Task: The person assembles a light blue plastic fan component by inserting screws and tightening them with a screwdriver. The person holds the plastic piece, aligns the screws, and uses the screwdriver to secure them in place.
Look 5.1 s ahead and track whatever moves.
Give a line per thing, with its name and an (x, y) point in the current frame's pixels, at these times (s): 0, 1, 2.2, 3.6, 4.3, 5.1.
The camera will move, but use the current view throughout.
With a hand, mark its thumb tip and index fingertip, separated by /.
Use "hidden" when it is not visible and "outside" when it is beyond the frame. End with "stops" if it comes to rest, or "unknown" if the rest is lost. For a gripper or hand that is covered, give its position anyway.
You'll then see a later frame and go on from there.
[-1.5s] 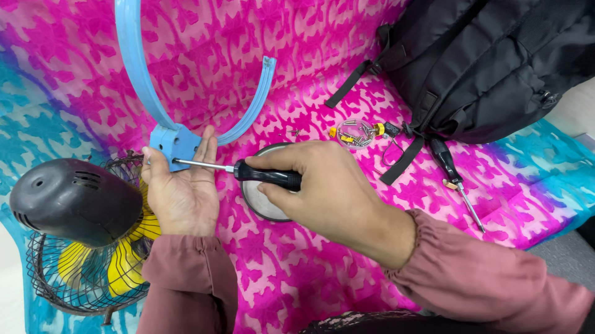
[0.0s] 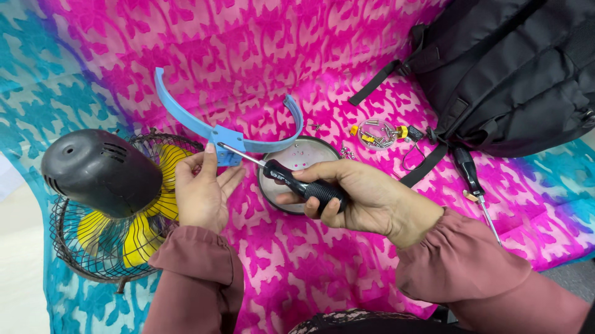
black-handled screwdriver: (286, 177) (292, 175) (286, 156) (289, 146) stops
left hand: (207, 147)/(207, 154) (228, 152)/(214, 129) (222, 154)/(201, 131) stops
right hand: (304, 172)/(286, 189) (311, 173)/(291, 172) (301, 165)/(284, 151) (318, 123)/(312, 108) (309, 160)/(304, 138) (311, 153)/(308, 138)

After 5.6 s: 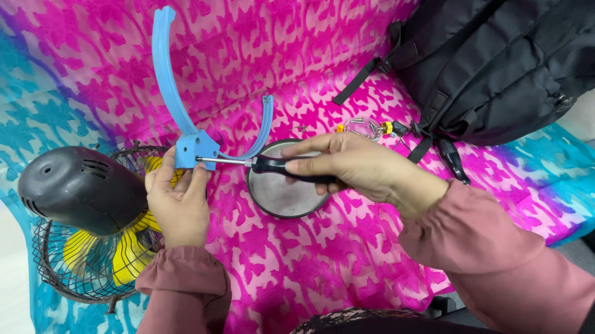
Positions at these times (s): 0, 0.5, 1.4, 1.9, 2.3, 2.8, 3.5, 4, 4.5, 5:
light blue curved plastic fan bracket: (196, 148) (198, 146) (211, 139) (204, 141) (202, 142) (199, 141) (200, 143) (195, 145) (193, 143) (200, 139)
black-handled screwdriver: (270, 165) (273, 171) (285, 177) (280, 164) (275, 162) (271, 168) (272, 166) (262, 166) (258, 153) (300, 170)
left hand: (202, 163)/(181, 145) (204, 162)/(182, 140) (217, 156)/(196, 134) (210, 156)/(189, 139) (209, 157)/(185, 140) (205, 158)/(183, 137) (204, 161)/(185, 140) (198, 159)/(185, 142) (194, 158)/(184, 140) (204, 154)/(182, 135)
right hand: (296, 161)/(283, 159) (306, 155)/(290, 178) (299, 174)/(288, 186) (317, 149)/(296, 160) (308, 152)/(298, 165) (285, 171)/(269, 176) (289, 159)/(275, 165) (282, 144)/(272, 163) (274, 171)/(267, 147) (306, 180)/(311, 168)

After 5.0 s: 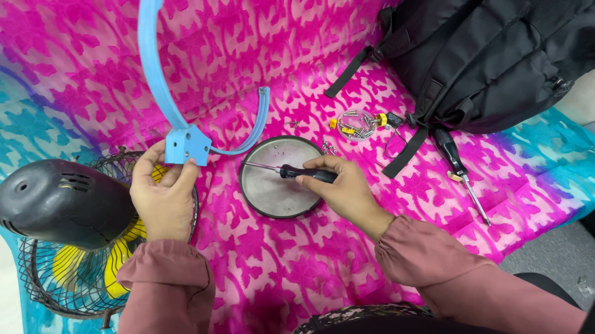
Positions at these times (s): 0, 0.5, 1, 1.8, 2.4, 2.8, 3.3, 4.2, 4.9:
light blue curved plastic fan bracket: (188, 145) (267, 142) (267, 142) (265, 131) (255, 140) (236, 154) (236, 139) (213, 150) (213, 160)
black-handled screwdriver: (293, 172) (292, 180) (291, 187) (291, 187) (291, 187) (292, 189) (297, 177) (298, 155) (293, 160)
left hand: (193, 160)/(169, 142) (267, 170)/(265, 130) (262, 169)/(259, 139) (271, 159)/(246, 126) (263, 167)/(247, 132) (249, 167)/(247, 154) (207, 115)/(233, 122) (203, 129)/(229, 147) (240, 151)/(223, 161)
right hand: (300, 182)/(304, 168) (291, 175)/(294, 150) (297, 133)/(285, 133) (292, 128)/(281, 127) (295, 129)/(279, 128) (308, 199)/(320, 182) (313, 191)/(318, 180) (320, 173)/(322, 172) (312, 177)/(315, 182)

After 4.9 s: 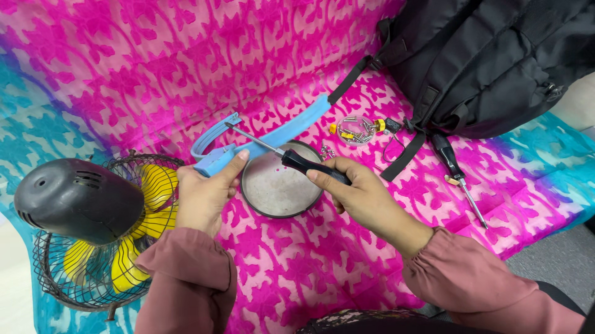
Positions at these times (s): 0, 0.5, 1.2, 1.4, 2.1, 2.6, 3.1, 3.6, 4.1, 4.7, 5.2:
light blue curved plastic fan bracket: (218, 161) (196, 142) (203, 152) (206, 152) (212, 161) (211, 153) (214, 154) (208, 154) (199, 158) stops
black-handled screwdriver: (295, 161) (292, 169) (275, 165) (276, 163) (283, 179) (279, 158) (282, 160) (272, 139) (274, 150) (275, 160) (276, 155)
left hand: (243, 151)/(227, 161) (154, 123)/(198, 127) (163, 139)/(200, 136) (171, 141)/(206, 141) (187, 145)/(212, 153) (193, 144)/(198, 151) (199, 147)/(200, 150) (186, 145)/(193, 146) (186, 151)/(187, 152) (186, 150)/(181, 151) (183, 150)/(182, 149)
right hand: (313, 176)/(316, 182) (319, 186)/(312, 155) (291, 181)/(280, 153) (296, 182)/(280, 156) (311, 168)/(286, 175) (314, 178)/(292, 157) (294, 145)/(284, 165) (323, 90)/(288, 100) (301, 144)/(294, 146) (305, 140)/(290, 165) (315, 133)/(288, 172)

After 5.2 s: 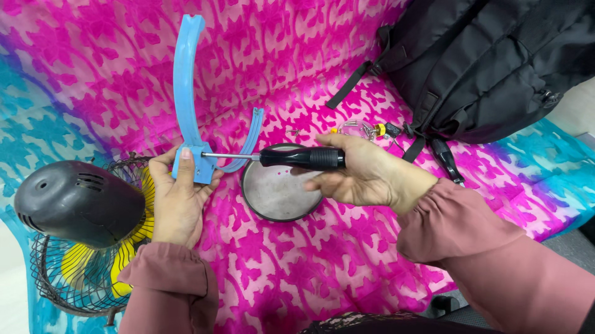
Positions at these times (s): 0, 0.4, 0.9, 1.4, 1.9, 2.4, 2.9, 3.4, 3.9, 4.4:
light blue curved plastic fan bracket: (197, 161) (200, 161) (198, 162) (191, 161) (194, 162) (187, 161) (188, 160) (192, 160) (188, 162) (182, 155)
black-handled screwdriver: (276, 157) (277, 143) (274, 164) (267, 154) (268, 167) (263, 175) (262, 181) (264, 162) (261, 167) (258, 178)
left hand: (183, 153)/(182, 152) (186, 155)/(185, 153) (183, 156)/(182, 153) (174, 155)/(176, 153) (178, 154)/(181, 153) (168, 152)/(167, 154) (162, 153)/(167, 153) (165, 156)/(172, 155) (164, 158)/(171, 158) (171, 156)/(169, 148)
right hand: (315, 135)/(289, 173) (319, 107)/(301, 118) (297, 155)/(297, 171) (300, 142)/(291, 143) (291, 190)/(276, 167) (297, 170)/(277, 198) (291, 177)/(264, 205) (306, 126)/(284, 140) (289, 164)/(288, 165) (282, 177)/(269, 189)

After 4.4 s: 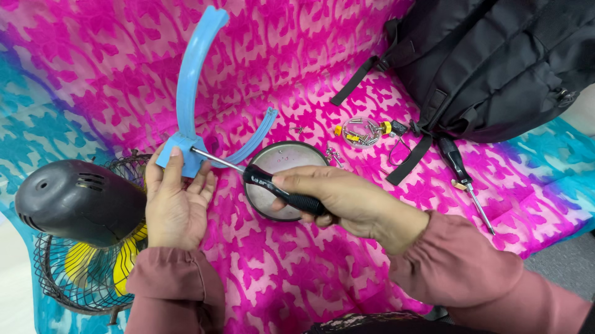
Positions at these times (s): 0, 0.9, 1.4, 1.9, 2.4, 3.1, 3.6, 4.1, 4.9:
light blue curved plastic fan bracket: (184, 153) (181, 157) (192, 156) (205, 160) (201, 158) (202, 160) (208, 163) (199, 162) (198, 165)
black-handled screwdriver: (260, 178) (262, 178) (272, 183) (279, 191) (278, 191) (286, 178) (288, 174) (278, 174) (276, 178)
left hand: (172, 155)/(170, 146) (190, 160)/(167, 143) (202, 159)/(182, 142) (215, 168)/(195, 152) (213, 166)/(189, 148) (214, 171)/(190, 153) (219, 168)/(198, 152) (211, 166)/(189, 152) (208, 171)/(186, 157)
right hand: (285, 178)/(272, 189) (308, 179)/(298, 174) (325, 184)/(298, 204) (296, 201)/(298, 195) (305, 190)/(293, 201) (333, 173)/(302, 199) (315, 170)/(310, 151) (311, 173)/(302, 176) (322, 165)/(294, 191)

